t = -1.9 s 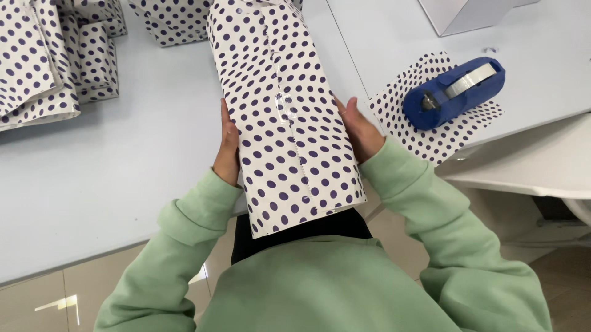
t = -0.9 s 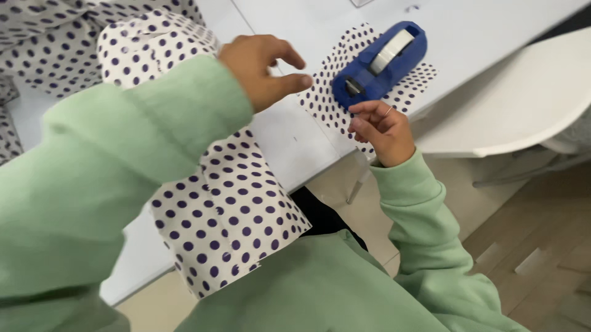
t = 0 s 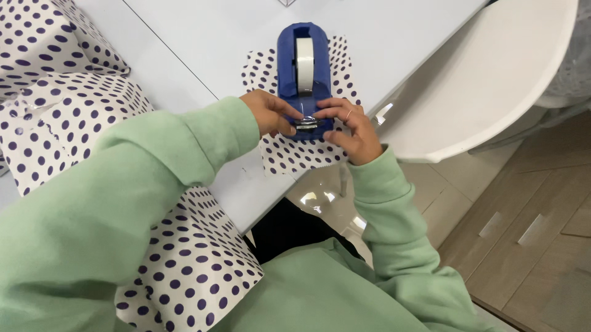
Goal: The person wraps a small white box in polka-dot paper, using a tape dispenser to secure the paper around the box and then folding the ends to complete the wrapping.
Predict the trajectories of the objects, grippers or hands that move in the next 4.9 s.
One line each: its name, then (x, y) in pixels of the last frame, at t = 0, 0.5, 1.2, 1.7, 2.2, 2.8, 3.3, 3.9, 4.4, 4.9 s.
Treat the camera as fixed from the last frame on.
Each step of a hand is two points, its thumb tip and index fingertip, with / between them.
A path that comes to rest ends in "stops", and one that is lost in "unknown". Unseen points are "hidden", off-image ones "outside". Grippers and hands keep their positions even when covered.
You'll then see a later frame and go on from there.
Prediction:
box wrapped in polka-dot paper: (180, 231) (180, 231) (180, 231) (180, 231) (180, 231) (180, 231) (140, 210) (142, 215) (153, 207) (120, 213)
blue tape dispenser: (304, 80) (300, 82) (303, 81) (301, 82) (297, 102) (343, 140) stops
small polka-dot paper scrap: (300, 152) (273, 148) stops
piece of clear tape: hidden (307, 105) (310, 137) (306, 133) (294, 161) (52, 168) (49, 160) (28, 182) (55, 173) (26, 191)
left hand: (292, 131)/(297, 116) (292, 135)/(291, 120) (299, 136)/(295, 118) (300, 131)/(293, 115) (280, 118)/(277, 68) (42, 238)/(13, 178) (84, 221)/(67, 168) (85, 224)/(72, 175) (91, 222)/(77, 172) (52, 236)/(15, 188)
right hand: (321, 134)/(316, 115) (310, 115)/(310, 116) (314, 136)/(311, 148) (308, 129)/(307, 140) (294, 168)/(289, 165) (58, 156)/(61, 153) (52, 149)/(56, 149) (56, 160)/(56, 163) (73, 150)/(74, 118) (85, 133)/(97, 134)

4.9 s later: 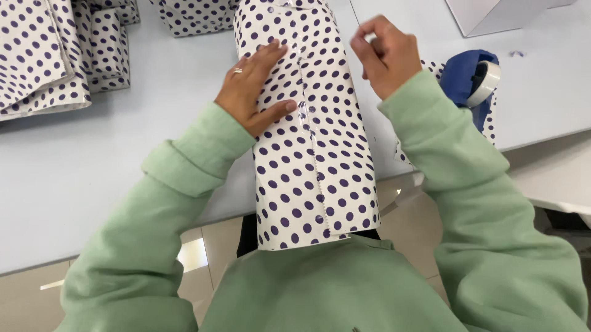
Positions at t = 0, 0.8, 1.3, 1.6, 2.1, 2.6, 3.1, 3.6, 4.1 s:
box wrapped in polka-dot paper: (307, 120) (370, 109) (369, 112) (373, 111) (379, 109) (374, 120) (375, 118) (374, 108) (377, 107)
left hand: (292, 103)/(282, 51) (310, 131)/(318, 124) (335, 149)/(342, 126) (336, 135)/(344, 132) (343, 109)/(349, 123) (363, 116)/(382, 107) (366, 114)/(378, 123) (337, 144)/(365, 127) (364, 128)/(357, 128)
right hand: (353, 41)/(354, 47) (407, 167)/(416, 156) (375, 163)/(382, 151) (392, 159)/(388, 153) (424, 140)/(420, 148) (423, 121)/(412, 117) (392, 132)/(384, 126) (374, 170)/(376, 135) (384, 142)/(385, 138)

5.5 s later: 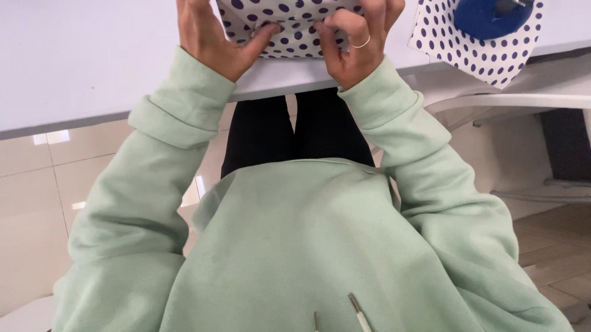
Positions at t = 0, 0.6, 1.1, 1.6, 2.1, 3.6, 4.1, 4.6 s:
box wrapped in polka-dot paper: (294, 23) (307, 7) outside outside outside (294, 6) (293, 12) (300, 15)
blue tape dispenser: (493, 16) (493, 16) (485, 15) (479, 13) (484, 21) (476, 30) (487, 27) outside
small polka-dot paper scrap: (473, 52) (473, 52) (473, 52) (473, 52) (474, 47) (448, 50) (493, 60) (421, 9)
piece of clear tape: hidden hidden hidden hidden hidden (497, 37) (476, 43) (432, 20)
right hand: (327, 17)/(334, 22) (378, 15)/(399, 2) outside/(532, 8) outside/(530, 20) (522, 10)/(505, 17) (515, 25)/(492, 25) (478, 47)/(455, 37) (375, 67)/(421, 6)

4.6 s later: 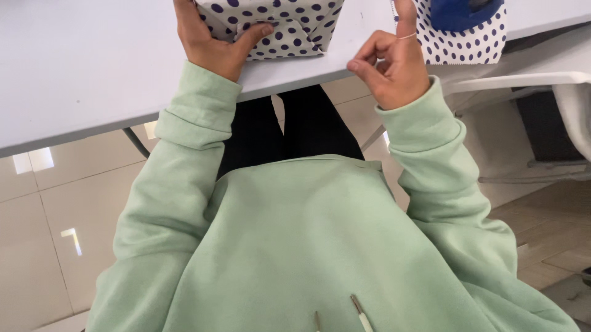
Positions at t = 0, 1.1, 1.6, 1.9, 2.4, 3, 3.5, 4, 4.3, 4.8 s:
box wrapped in polka-dot paper: (275, 20) (206, 75) (208, 64) (222, 65) (232, 62) (235, 60) (234, 33) (220, 6) outside outside
piece of clear tape: (397, 11) (213, 66) (216, 57) hidden hidden hidden hidden hidden hidden hidden
right hand: (351, 62)/outside (229, 38)/(218, 55) (212, 51)/(254, 30) unknown

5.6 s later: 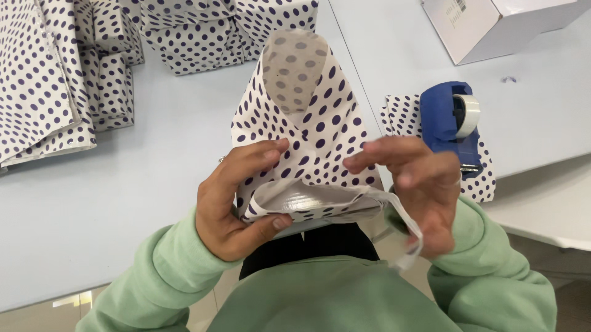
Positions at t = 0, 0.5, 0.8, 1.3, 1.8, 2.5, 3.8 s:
box wrapped in polka-dot paper: (305, 152) (302, 158) (304, 156) (309, 166) (304, 153) (312, 181) (303, 170)
left hand: (290, 215)/(271, 157) (297, 269)/(272, 202) (282, 266)/(225, 183) (290, 267)/(241, 148) (268, 140)/(246, 75) (269, 165)/(280, 164) (272, 230)/(268, 206)
right hand: (407, 235)/(403, 183) (371, 213)/(384, 207) (381, 223)/(395, 227) (388, 284)/(390, 193) (325, 130)/(327, 64) (350, 144)/(337, 148) (370, 216)/(366, 168)

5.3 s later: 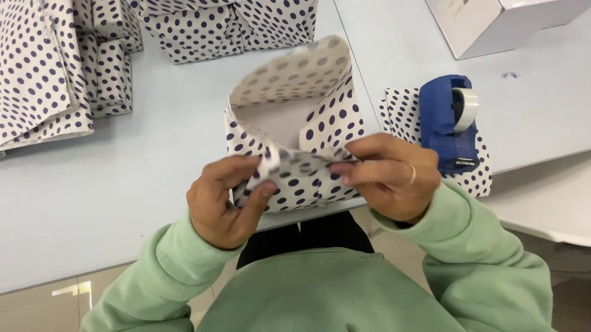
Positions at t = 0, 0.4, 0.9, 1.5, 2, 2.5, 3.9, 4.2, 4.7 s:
box wrapped in polka-dot paper: (295, 143) (296, 146) (301, 149) (298, 157) (294, 146) (297, 151) (295, 135) stops
left hand: (271, 182)/(251, 160) (287, 186)/(258, 152) (272, 250)/(233, 182) (282, 225)/(290, 169) (284, 168)/(284, 124) (253, 265)/(279, 211) (253, 199)/(256, 175) (256, 172)/(251, 161) (275, 137)/(257, 120)
right hand: (339, 170)/(350, 176) (332, 149)/(330, 147) (352, 231)/(354, 159) (351, 200)/(319, 181) (326, 159)/(314, 131) (382, 138)/(343, 101) (349, 168)/(366, 152) (345, 168)/(339, 169) (344, 161)/(323, 147)

